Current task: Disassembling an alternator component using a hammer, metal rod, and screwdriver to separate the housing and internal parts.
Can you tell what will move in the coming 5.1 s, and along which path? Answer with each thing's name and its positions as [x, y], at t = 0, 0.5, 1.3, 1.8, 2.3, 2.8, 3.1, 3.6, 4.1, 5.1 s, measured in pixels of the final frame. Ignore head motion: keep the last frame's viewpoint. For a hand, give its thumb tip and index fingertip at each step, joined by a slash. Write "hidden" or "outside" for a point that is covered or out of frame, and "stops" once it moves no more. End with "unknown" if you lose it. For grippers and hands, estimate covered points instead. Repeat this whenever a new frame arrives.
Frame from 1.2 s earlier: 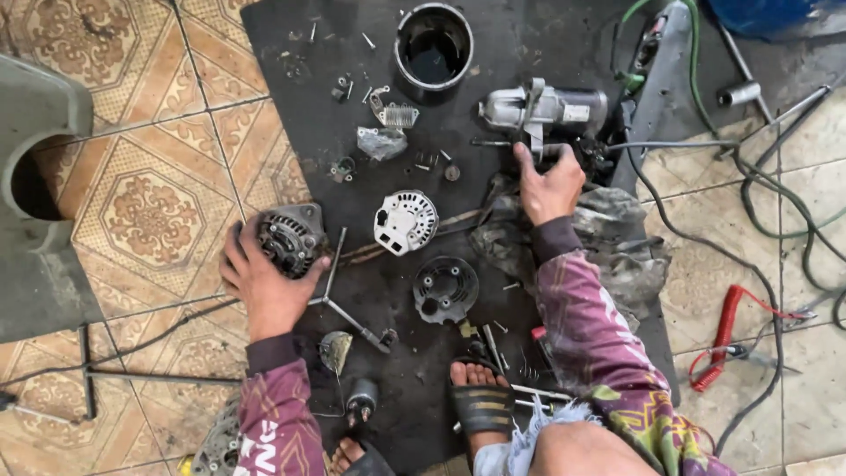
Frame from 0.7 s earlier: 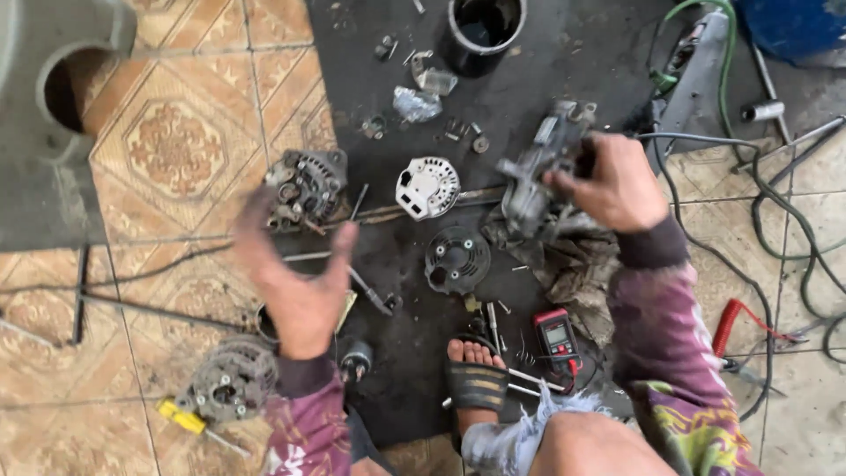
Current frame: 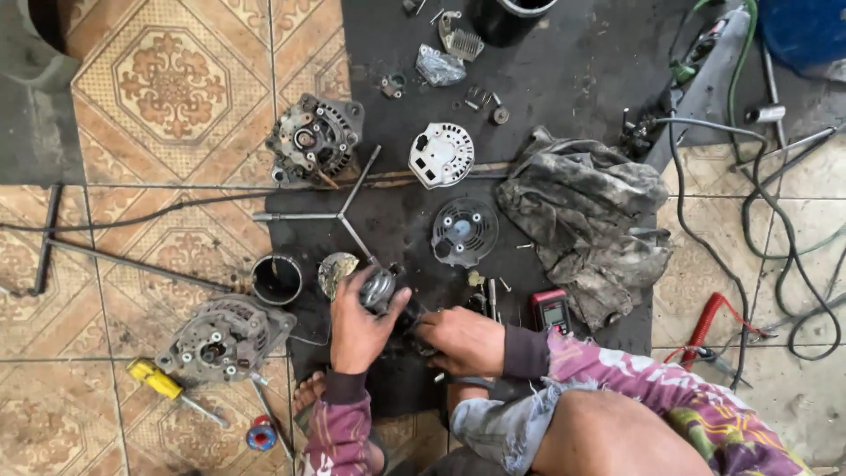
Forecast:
starter motor: [394, 311] [423, 283] [413, 252] [420, 284] stops
dark metal solenoid plunger: [500, 115] [500, 115] [510, 128] [516, 135] hidden hidden hidden hidden [561, 467] [499, 413]
small coil spring: [477, 97] [477, 97] [466, 106] [524, 111] [515, 135] [513, 147] [519, 159] hidden hidden hidden
small metal pin: [496, 98] [496, 98] [496, 98] [496, 98] [485, 116] [483, 133] [494, 161] [521, 230] hidden hidden
left hand: [411, 293]/[376, 270] [435, 277]/[416, 240] [418, 253]/[402, 218] [457, 136]/[459, 118] [475, 126]/[473, 112] [475, 138]/[472, 124] [482, 166]/[484, 156] [501, 231]/[502, 196] [491, 398]/[502, 373] [479, 339]/[468, 323]
right hand: [432, 365]/[433, 343] [495, 149]/[509, 146] [467, 125]/[471, 96] [519, 120]/[516, 109] [496, 129]/[493, 135] [494, 139]/[492, 143] [488, 149]/[490, 158] [533, 232]/[529, 225] [536, 432]/[519, 406] [499, 366]/[484, 369]

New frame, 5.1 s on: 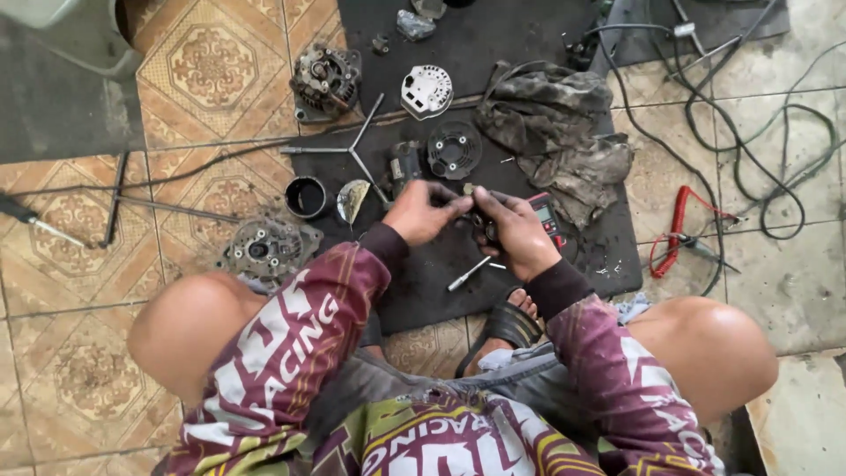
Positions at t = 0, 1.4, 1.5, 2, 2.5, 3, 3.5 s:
silver cylindrical solenoid housing: hidden [429, 237] [439, 238] [461, 246] stops
dark metal solenoid plunger: [488, 233] hidden hidden [553, 241] [519, 231] [498, 232] [501, 236]
small coil spring: hidden [470, 216] [488, 214] [507, 233] [495, 231] hidden hidden
left hand: [467, 204]/[458, 205] [430, 232]/[417, 245] [433, 225]/[447, 231] [454, 234]/[456, 245] [455, 227]/[457, 243] [459, 229]/[453, 249] [468, 233]/[461, 240]
right hand: [478, 188]/[470, 204] [482, 228]/[484, 208] [491, 228]/[491, 202] [501, 248]/[507, 226] [526, 247]/[525, 200] [509, 234]/[500, 214] [508, 250]/[502, 229]

